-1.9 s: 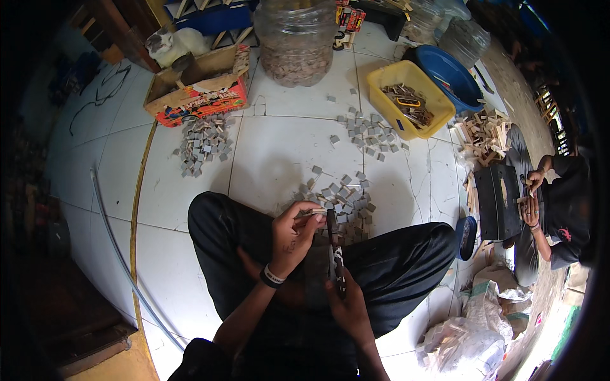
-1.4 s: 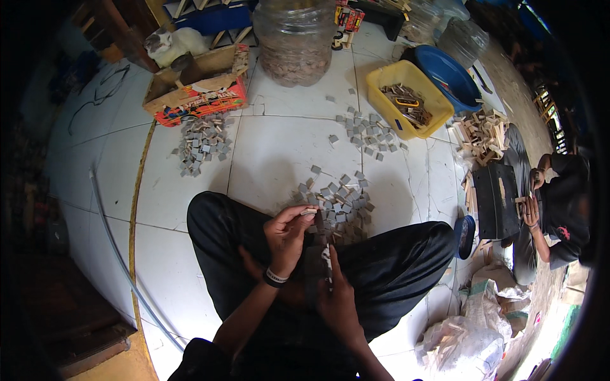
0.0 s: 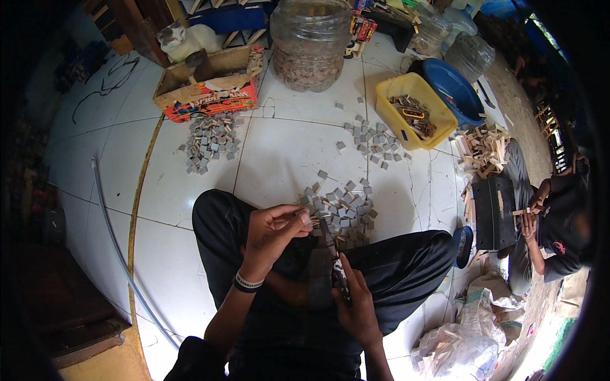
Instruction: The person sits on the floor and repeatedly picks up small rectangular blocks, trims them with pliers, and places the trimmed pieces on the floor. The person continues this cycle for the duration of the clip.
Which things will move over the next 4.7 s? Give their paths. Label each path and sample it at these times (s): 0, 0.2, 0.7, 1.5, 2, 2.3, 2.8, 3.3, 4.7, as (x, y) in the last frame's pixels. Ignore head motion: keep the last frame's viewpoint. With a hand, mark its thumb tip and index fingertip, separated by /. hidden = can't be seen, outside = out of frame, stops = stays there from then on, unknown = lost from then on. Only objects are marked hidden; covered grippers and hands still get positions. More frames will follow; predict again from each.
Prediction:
metal pliers with worn white handles: (335, 259) (335, 259) (327, 267) (315, 271) (316, 271) (310, 268) (311, 268) (319, 281) (352, 264)
small grey block with pins: (305, 217) (305, 218) (304, 220) (285, 243) (281, 229) (286, 236) (289, 240) (296, 256) hidden
left hand: (306, 215)/(307, 209) (306, 216)/(307, 210) (300, 231)/(318, 214) (294, 255)/(302, 227) (278, 235)/(285, 222) (274, 242)/(281, 229) (278, 245)/(283, 231) (286, 260)/(290, 248) (320, 217)/(321, 208)
right hand: (336, 291)/(343, 253) (335, 291)/(343, 254) (329, 303)/(321, 290) (339, 302)/(329, 261) (327, 303)/(324, 265) (309, 305)/(314, 265) (309, 304)/(314, 265) (302, 315)/(298, 312) (343, 298)/(348, 280)

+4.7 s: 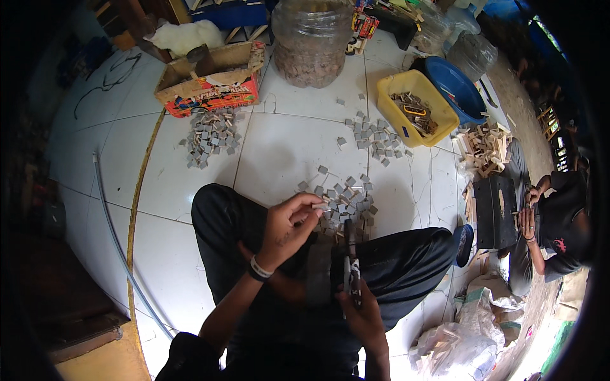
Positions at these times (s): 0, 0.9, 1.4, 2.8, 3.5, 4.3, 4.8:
metal pliers with worn white handles: (351, 260) (344, 261) (333, 259) (338, 263) (326, 276) (325, 281) (322, 267)
small grey block with pins: (319, 206) (325, 225) (319, 216) (304, 215) (304, 230) (301, 236) (294, 227)
left hand: (319, 212)/(320, 203) (323, 230)/(326, 217) (315, 225)/(317, 212) (308, 220)/(311, 211) (309, 240)/(330, 228) (303, 249)/(318, 231) (293, 230)/(296, 227)
right hand: (341, 295)/(346, 276) (336, 296)/(347, 271) (333, 296)/(344, 253) (337, 296)/(346, 258) (331, 317)/(319, 296) (325, 310)/(329, 268) (315, 305)/(312, 283)

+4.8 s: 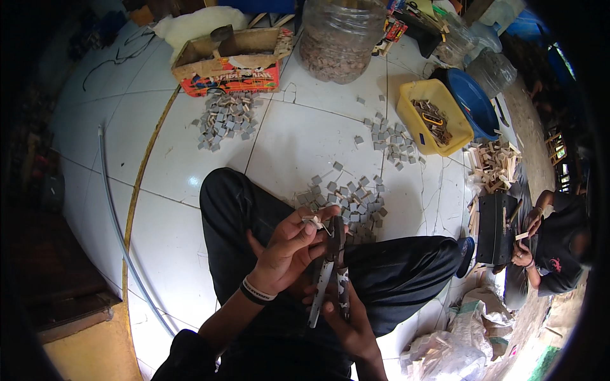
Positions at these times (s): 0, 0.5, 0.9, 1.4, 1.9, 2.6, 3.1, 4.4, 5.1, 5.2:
metal pliers with worn white handles: (335, 265) (332, 264) (331, 265) (348, 267) (387, 276) (363, 267) (365, 258) (353, 263) stops
small grey block with pins: (337, 166) (337, 166) (337, 166) (337, 166) (334, 172) (330, 181) (352, 213) (346, 218) (346, 223) (345, 222)
left hand: (312, 224)/(315, 222) (313, 230)/(308, 232) (312, 232)/(307, 235) (325, 231)/(332, 223) (356, 169)/(358, 155) (334, 184)/(337, 179) (349, 217)/(354, 207) (347, 223)/(352, 210) (343, 223)/(348, 214) (341, 224)/(346, 214)
right hand: (325, 303)/(322, 280) (323, 304)/(320, 275) (322, 301)/(306, 296) (341, 293)/(346, 294) (377, 296)/(371, 284) (350, 291)/(346, 283) (352, 284)/(351, 279) (340, 294)/(334, 291) (348, 290)/(366, 258) (347, 293)/(367, 254)

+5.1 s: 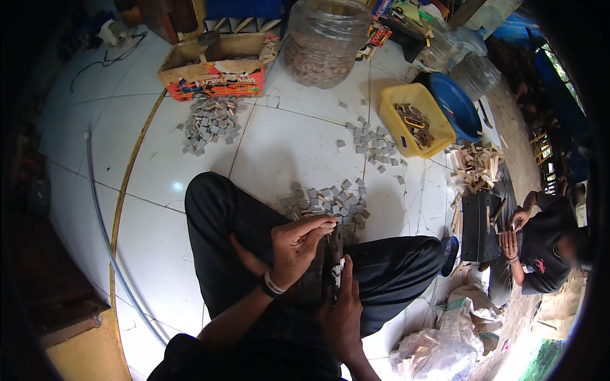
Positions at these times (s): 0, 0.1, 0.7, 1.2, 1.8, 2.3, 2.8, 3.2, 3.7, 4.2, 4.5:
metal pliers with worn white handles: (337, 265) (337, 264) (343, 263) (340, 265) (336, 265) (333, 264) (333, 265) (322, 278) (317, 275) (325, 268) (328, 270)
small grey block with pins: (329, 224) (327, 223) (307, 210) (312, 215) (308, 213) (305, 213) (304, 214) (303, 229) (294, 229) (298, 217) (303, 221)
left hand: (325, 225)/(330, 216) (324, 226)/(328, 216) (310, 213)/(314, 209) (317, 219)/(319, 216) (312, 218)/(316, 215) (308, 218)/(312, 215) (307, 219)/(311, 216) (308, 243)/(329, 235) (299, 243)/(311, 240) (286, 214)/(300, 215) (291, 220)/(307, 218)
right hand: (333, 291)/(350, 259) (333, 294)/(350, 255) (336, 292)/(351, 256) (331, 293)/(347, 256) (325, 295)/(342, 256) (326, 294)/(342, 255) (327, 293)/(343, 254) (324, 313)/(312, 302) (318, 298)/(322, 261) (319, 302)/(334, 260) (322, 305)/(335, 261)

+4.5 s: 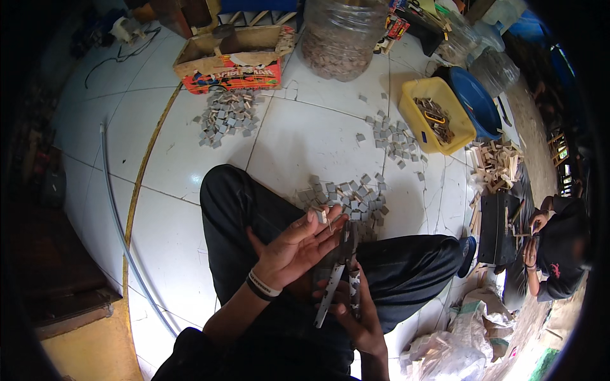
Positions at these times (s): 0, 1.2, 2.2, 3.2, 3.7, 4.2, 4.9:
metal pliers with worn white handles: (344, 267) (340, 263) (332, 266) (378, 278) (371, 273) (363, 265) (349, 263)
small grey block with pins: (320, 216) (327, 227) (315, 231) hidden hidden hidden hidden
small grey block with pins: (314, 179) (314, 179) (314, 179) (314, 179) (324, 191) (336, 203) (337, 222)
left hand: (308, 215)/(325, 213) (316, 229)/(337, 211) (310, 234)/(322, 227) (364, 211)/(362, 202) (313, 191)/(316, 182) (339, 209)/(337, 204) (338, 228)/(342, 218)
right hand: (336, 304)/(352, 259) (332, 303)/(340, 259) (328, 296)/(311, 282) (372, 287)/(360, 279) (370, 282)/(353, 275) (350, 286)/(348, 275) (340, 289)/(341, 282)

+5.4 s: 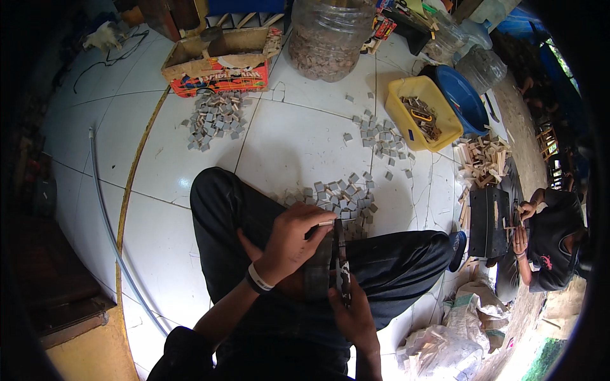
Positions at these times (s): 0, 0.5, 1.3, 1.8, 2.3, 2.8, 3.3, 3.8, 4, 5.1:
metal pliers with worn white handles: (340, 262) (339, 262) (326, 259) (324, 258) (333, 252) (336, 253) (333, 257) (332, 258) (333, 258) (321, 274)
small grey block with pins: (325, 223) (326, 223) (315, 216) (311, 216) (299, 205) (303, 209) (301, 211) (300, 211) (303, 213) (298, 236)
left hand: (329, 227)/(333, 215) (327, 225)/(334, 214) (315, 220)/(318, 209) (310, 219)/(313, 208) (302, 204)/(305, 201) (304, 210)/(308, 206) (312, 219)/(315, 209) (311, 219)/(312, 212) (314, 221)/(315, 211) (305, 250)/(313, 238)
right hand: (330, 289)/(333, 272) (328, 290)/(334, 272) (324, 283)/(341, 247) (322, 283)/(336, 247) (334, 280)/(340, 243) (334, 279)/(342, 244) (327, 285)/(335, 249) (328, 282)/(340, 246) (326, 281)/(337, 247) (328, 296)/(326, 259)

